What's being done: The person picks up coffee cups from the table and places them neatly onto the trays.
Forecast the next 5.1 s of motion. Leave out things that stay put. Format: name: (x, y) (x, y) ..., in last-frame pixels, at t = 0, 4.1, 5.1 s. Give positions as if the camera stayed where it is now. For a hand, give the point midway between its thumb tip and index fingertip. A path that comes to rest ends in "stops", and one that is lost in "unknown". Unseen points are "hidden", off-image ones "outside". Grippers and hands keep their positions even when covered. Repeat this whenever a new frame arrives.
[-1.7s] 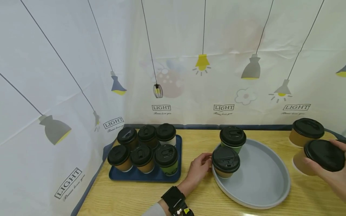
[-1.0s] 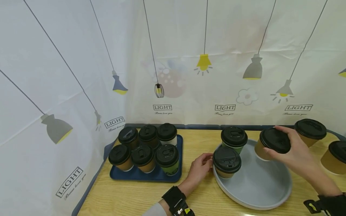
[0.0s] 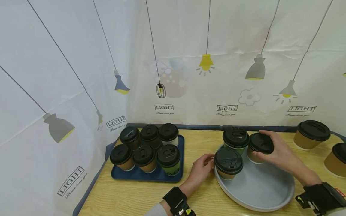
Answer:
small brown coffee cup with black lid: (259, 148) (242, 144) (242, 144)
medium brown coffee cup with black lid: (337, 160) (330, 152) (283, 148)
right hand: (253, 139) (313, 145) (280, 142)

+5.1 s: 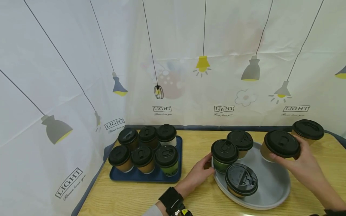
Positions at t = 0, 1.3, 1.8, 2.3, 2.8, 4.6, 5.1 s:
small brown coffee cup with black lid: (240, 144) (240, 144) (240, 144) (236, 144) (235, 144) (229, 147) (229, 147)
medium brown coffee cup with black lid: (278, 146) (268, 151) (267, 151) (264, 148) (262, 147) (252, 142) (252, 142)
green coffee cup with black lid: (224, 155) (224, 155) (224, 155) (225, 159) (226, 161) (232, 171) (232, 171)
wide brown coffee cup with glossy black lid: (241, 181) (241, 181) (241, 181) (246, 184) (250, 185) (263, 188) (263, 188)
right hand: (276, 141) (266, 147) (270, 146) (286, 150) (315, 143) unknown

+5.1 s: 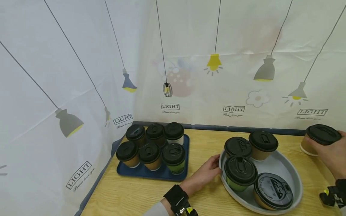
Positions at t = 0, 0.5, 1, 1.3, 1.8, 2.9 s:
wide brown coffee cup with black lid: (319, 139) (322, 139) (322, 144) (316, 148) (304, 154) (287, 167)
right hand: (322, 134) (322, 131) (318, 135) (314, 140) (301, 147) (283, 161)

